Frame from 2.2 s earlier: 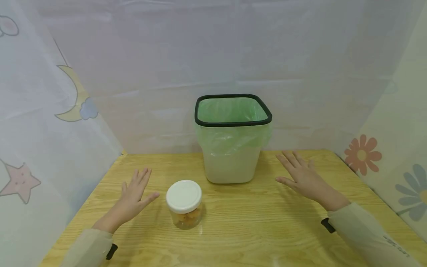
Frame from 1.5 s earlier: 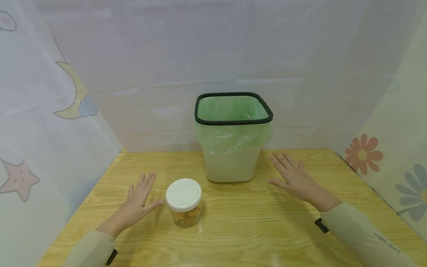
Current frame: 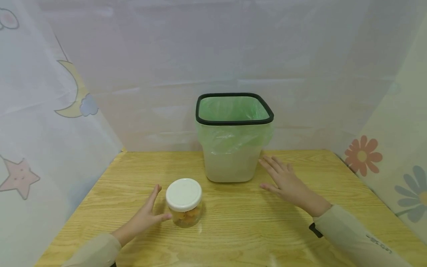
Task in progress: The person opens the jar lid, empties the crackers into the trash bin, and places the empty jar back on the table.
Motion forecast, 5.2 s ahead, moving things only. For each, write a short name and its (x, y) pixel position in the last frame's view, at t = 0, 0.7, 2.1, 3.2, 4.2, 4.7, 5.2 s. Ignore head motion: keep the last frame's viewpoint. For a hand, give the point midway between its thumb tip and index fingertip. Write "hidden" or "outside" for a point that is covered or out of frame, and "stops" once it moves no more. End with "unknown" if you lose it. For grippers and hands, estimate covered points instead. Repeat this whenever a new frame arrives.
left hand: (168, 200) (173, 204) (177, 202) (182, 201) (184, 200) stops
right hand: (264, 173) (256, 175) (234, 184) (214, 191) (187, 198) (184, 196) (182, 196)

